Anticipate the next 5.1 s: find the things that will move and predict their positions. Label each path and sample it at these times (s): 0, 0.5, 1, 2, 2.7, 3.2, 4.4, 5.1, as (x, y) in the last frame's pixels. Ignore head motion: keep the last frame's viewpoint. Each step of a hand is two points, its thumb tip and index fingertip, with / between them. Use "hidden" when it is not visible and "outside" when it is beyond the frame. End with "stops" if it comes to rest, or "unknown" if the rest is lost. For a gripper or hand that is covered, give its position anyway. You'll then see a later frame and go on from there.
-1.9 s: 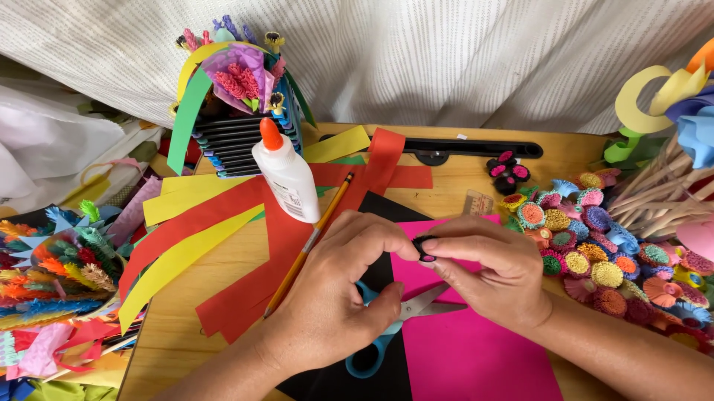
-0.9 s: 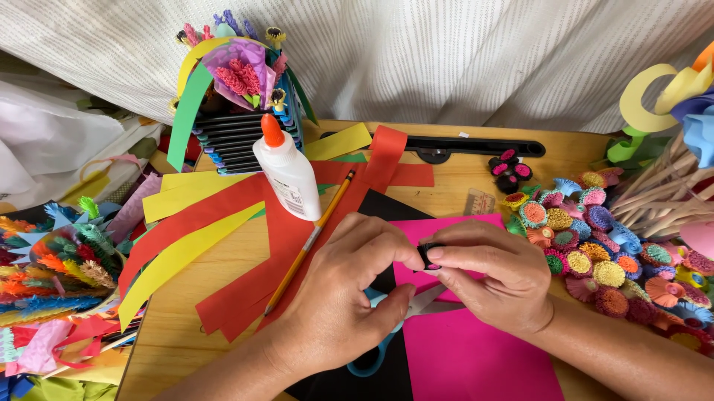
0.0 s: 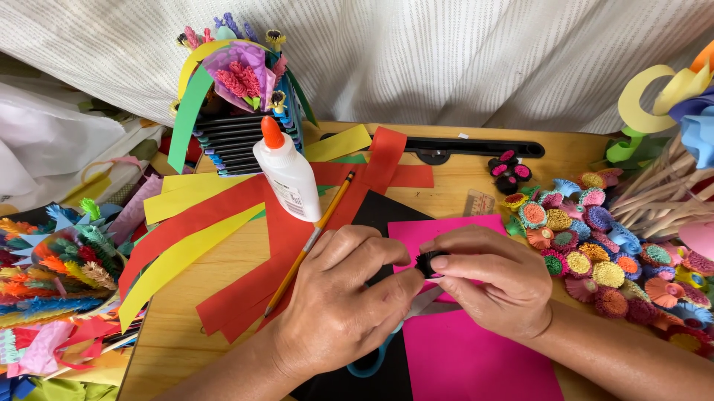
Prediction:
black fringed paper flower with pink center: (431, 264) (430, 267) (428, 271) (424, 268) (424, 250) (423, 247) (429, 230) (429, 227)
left hand: (415, 279)/(417, 278) (412, 278)/(415, 276) (412, 279)/(412, 280) (407, 272)/(405, 280) (310, 182)/(259, 174) (317, 173)/(256, 151) (298, 183)/(224, 169) (311, 174)/(254, 140)
right hand: (438, 272)/(435, 264) (438, 274)/(433, 269) (435, 276)/(432, 273) (434, 272)/(430, 269) (431, 258)/(430, 252) (428, 256)/(427, 249) (428, 249)/(436, 227) (429, 246)/(436, 224)

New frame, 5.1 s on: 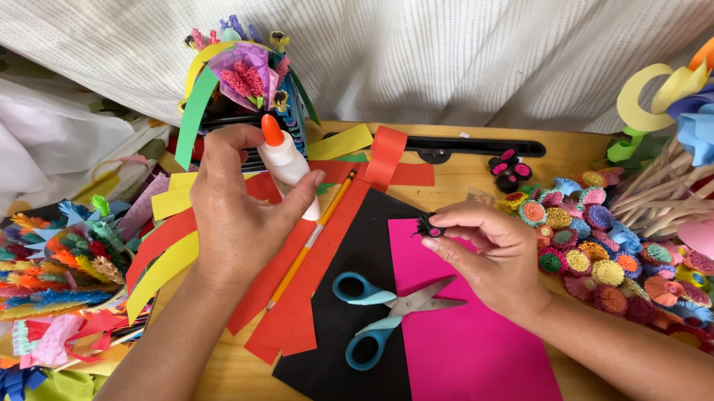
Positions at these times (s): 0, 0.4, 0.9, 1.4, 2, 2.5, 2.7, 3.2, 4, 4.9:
black fringed paper flower with pink center: (430, 226) (430, 227) (430, 227) (432, 225) (431, 232) (430, 234) (429, 235) (423, 244) (416, 262) (422, 250)
left hand: (314, 173)/(258, 140) (315, 172)/(260, 145) (314, 169)/(266, 150) (313, 175)/(232, 136) (388, 279)/(401, 240) (393, 276)/(403, 244) (392, 275)/(404, 241) (402, 268)/(400, 245) (386, 279)/(407, 246) (395, 274)/(397, 246)
right hand: (429, 246)/(436, 224) (430, 247)/(436, 224) (429, 246)/(436, 225) (431, 246)/(439, 222) (432, 254)/(438, 229) (431, 255)/(438, 230) (430, 256)/(437, 233) (425, 266)/(430, 243) (419, 281)/(419, 257) (424, 273)/(429, 248)

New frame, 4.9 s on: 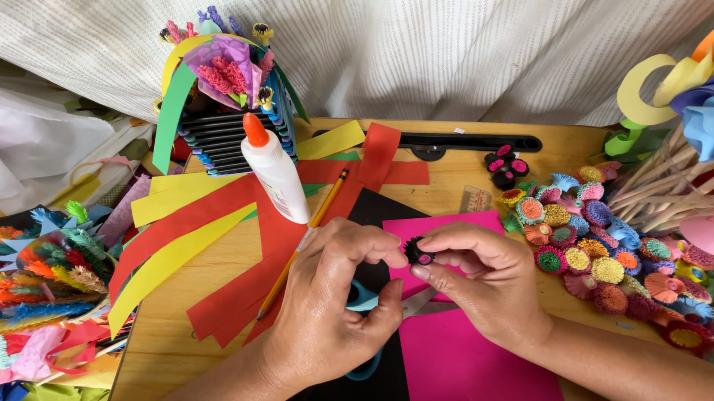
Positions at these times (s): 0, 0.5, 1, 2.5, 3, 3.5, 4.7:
black fringed paper flower with pink center: (418, 252) (411, 268) (410, 261) (417, 259) (417, 260) (416, 262) (422, 270)
left hand: (391, 279)/(392, 250) (381, 283)/(399, 246) (386, 281)/(413, 274) (412, 278)/(400, 271) (406, 269)/(401, 275) (403, 266)/(399, 274) (396, 266)/(402, 267)
right hand: (420, 275)/(425, 249) (416, 286)/(415, 263) (420, 286)/(418, 259) (422, 273)/(422, 254) (423, 272)/(424, 257) (424, 272)/(424, 260) (420, 283)/(416, 264)

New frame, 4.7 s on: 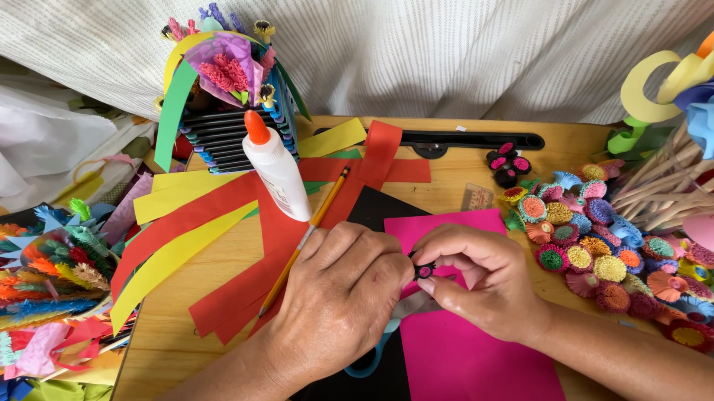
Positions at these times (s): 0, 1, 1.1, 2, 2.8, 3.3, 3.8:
black fringed paper flower with pink center: (423, 268) (418, 265) (416, 264) (408, 269) (411, 244) stops
left hand: (397, 264)/(403, 265) (396, 263)/(397, 265) (397, 262)/(396, 264) (405, 273)/(379, 226) (374, 230)/(363, 245) (381, 231)/(350, 260) (393, 247)/(389, 235)
right hand: (421, 281)/(417, 262) (418, 286)/(419, 259) (420, 283)/(418, 258) (415, 290)/(404, 263) (416, 255)/(410, 236) stops

